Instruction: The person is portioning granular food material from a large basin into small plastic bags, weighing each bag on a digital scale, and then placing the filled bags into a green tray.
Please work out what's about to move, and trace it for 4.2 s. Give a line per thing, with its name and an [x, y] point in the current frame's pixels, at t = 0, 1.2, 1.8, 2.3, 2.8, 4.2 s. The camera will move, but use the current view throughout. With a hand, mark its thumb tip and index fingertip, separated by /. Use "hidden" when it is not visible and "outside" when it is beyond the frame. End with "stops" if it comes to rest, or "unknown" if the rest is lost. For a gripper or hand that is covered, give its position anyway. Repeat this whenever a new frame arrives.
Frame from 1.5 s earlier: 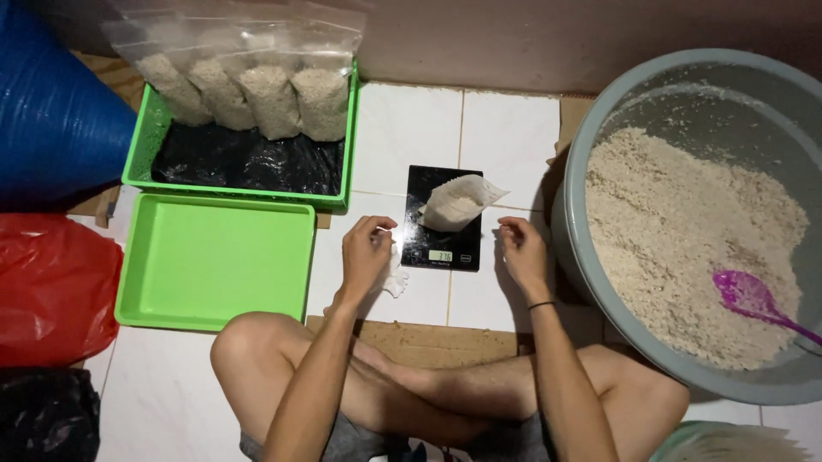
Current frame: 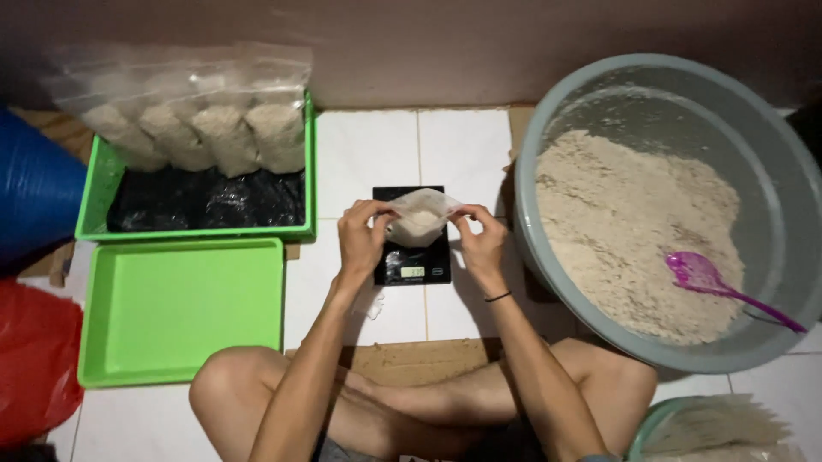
small clear zip bag of grains: [419, 218] [620, 244] [631, 244] [636, 245] stops
magenta plastic scoop: [709, 280] [709, 280] [715, 280] [717, 268] [752, 269] [748, 265]
left hand: [395, 215]/[397, 217] [627, 287]/[637, 202] [639, 291]/[639, 202] [631, 294]/[633, 204] [643, 293]/[631, 200] [642, 295]/[634, 201]
right hand: [451, 214]/[452, 210] [642, 288]/[646, 271] [749, 285]/[746, 292] [759, 282]/[753, 294] [805, 298]/[785, 313] [774, 312]/[788, 311]

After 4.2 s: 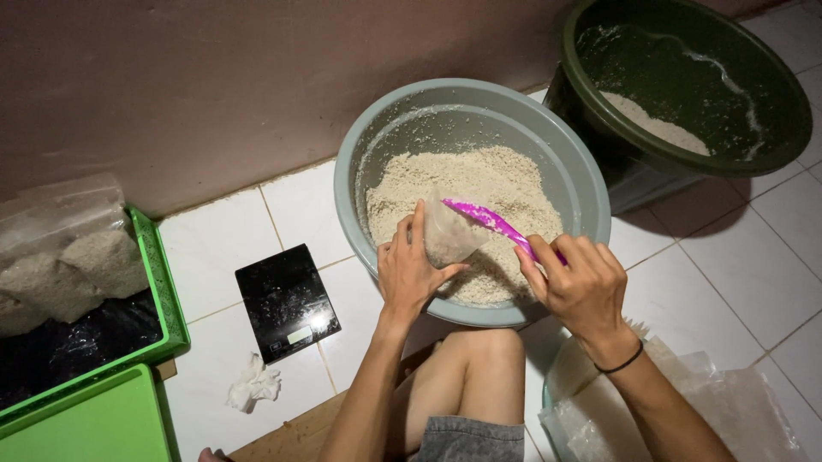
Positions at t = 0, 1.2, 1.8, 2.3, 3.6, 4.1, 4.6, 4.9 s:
small clear zip bag of grains: [451, 232] [453, 230] [450, 230] [451, 231] [427, 225] [268, 227] [261, 297] [266, 295]
magenta plastic scoop: [495, 222] [524, 229] [511, 205] [521, 194] [527, 248] stops
left hand: [465, 273]/[420, 202] [464, 273]/[419, 204] [460, 274]/[416, 205] [461, 275]/[417, 205] [401, 206]/[399, 206] [220, 224]/[217, 223] [231, 304]/[233, 296] [238, 307]/[240, 297]
right hand: [526, 251]/[534, 246] [551, 234]/[552, 248] [551, 234]/[552, 238] [560, 230]/[569, 230] [462, 215]/[464, 220] [302, 203]/[312, 203] [294, 274]/[289, 277] [301, 277]/[294, 271]

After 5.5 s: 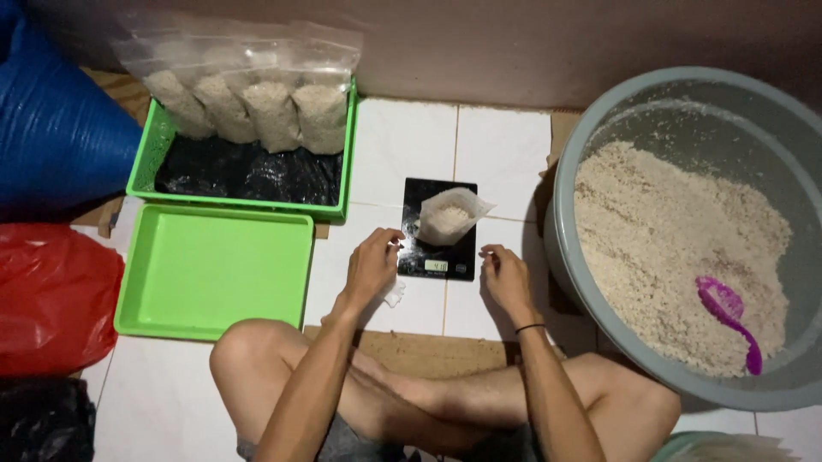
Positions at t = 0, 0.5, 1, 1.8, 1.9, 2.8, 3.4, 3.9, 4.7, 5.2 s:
left hand: [397, 249]/[405, 239] [393, 245]/[401, 242] [448, 245]/[408, 168] [437, 206]/[432, 194] [418, 198]/[416, 192] [428, 199]/[426, 202] stops
right hand: [487, 259]/[483, 251] [488, 254]/[481, 248] [458, 247]/[490, 204] [448, 208]/[469, 178] [451, 203]/[473, 174] [433, 200]/[452, 165] [433, 202]/[452, 169] [431, 205]/[458, 177] [449, 207]/[481, 183] [452, 207]/[486, 184]

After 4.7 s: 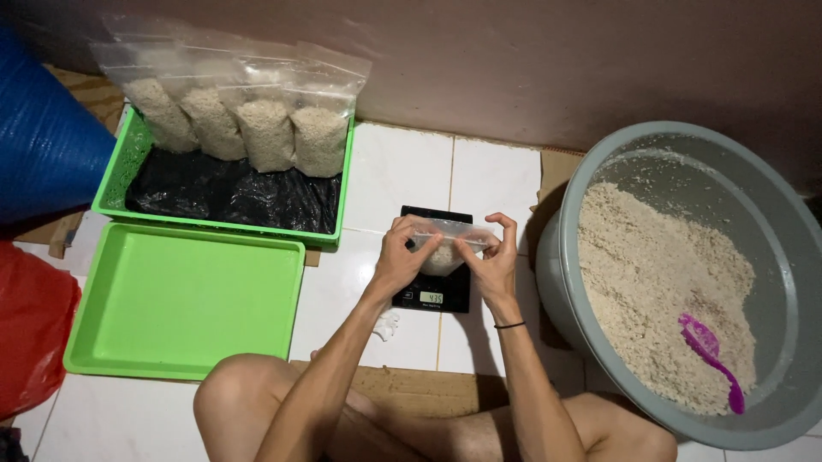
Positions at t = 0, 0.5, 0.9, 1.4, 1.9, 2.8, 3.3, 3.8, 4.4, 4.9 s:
left hand: [442, 237]/[438, 242] [440, 236]/[433, 243] [441, 236]/[431, 245] [441, 235]/[432, 241] [439, 235]/[431, 243] [417, 237]/[415, 237] [423, 241]/[421, 236] [424, 237]/[424, 232] stops
right hand: [457, 243]/[490, 221] [461, 244]/[495, 223] [464, 244]/[498, 226] [466, 239]/[502, 229] [475, 238]/[509, 230] [483, 241]/[513, 233] [474, 243]/[500, 216] [452, 246]/[458, 206] [450, 237]/[447, 221] [473, 245]/[481, 229]

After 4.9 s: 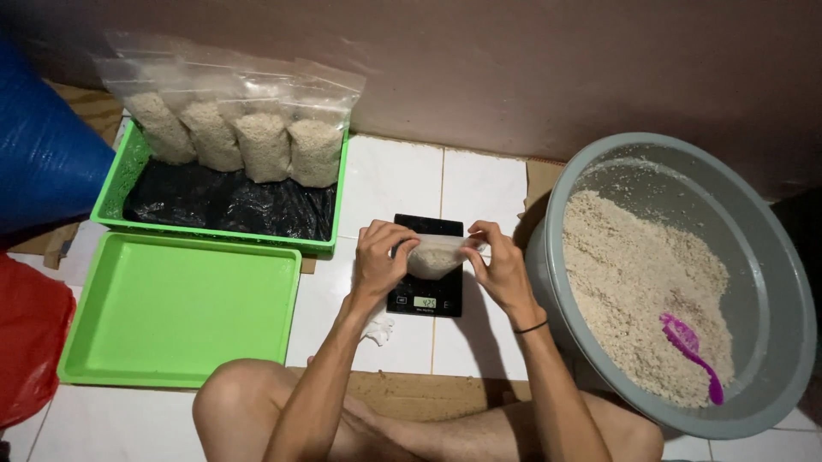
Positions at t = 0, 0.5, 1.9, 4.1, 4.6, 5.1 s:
small clear zip bag of grains: [433, 255] [435, 254] [124, 128] [149, 134] [149, 130] [146, 179]
left hand: [418, 240]/[417, 240] [450, 279]/[405, 236] [169, 157]/[82, 122] [166, 154]/[133, 157] [166, 143]/[165, 157] [200, 194]/[198, 187]

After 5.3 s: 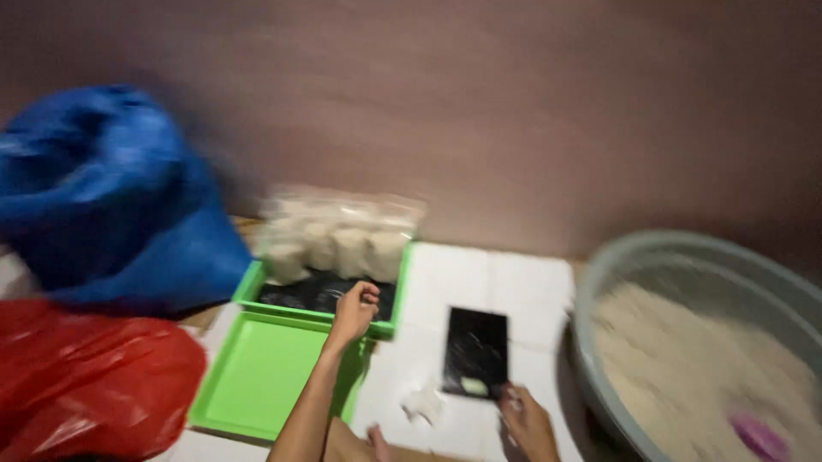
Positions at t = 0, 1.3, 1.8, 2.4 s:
left hand: [372, 311]/[378, 297] [439, 386]/[443, 381] [450, 395]/[444, 389] [447, 393]/[450, 383]
right hand: [508, 405]/[505, 390] outside outside outside

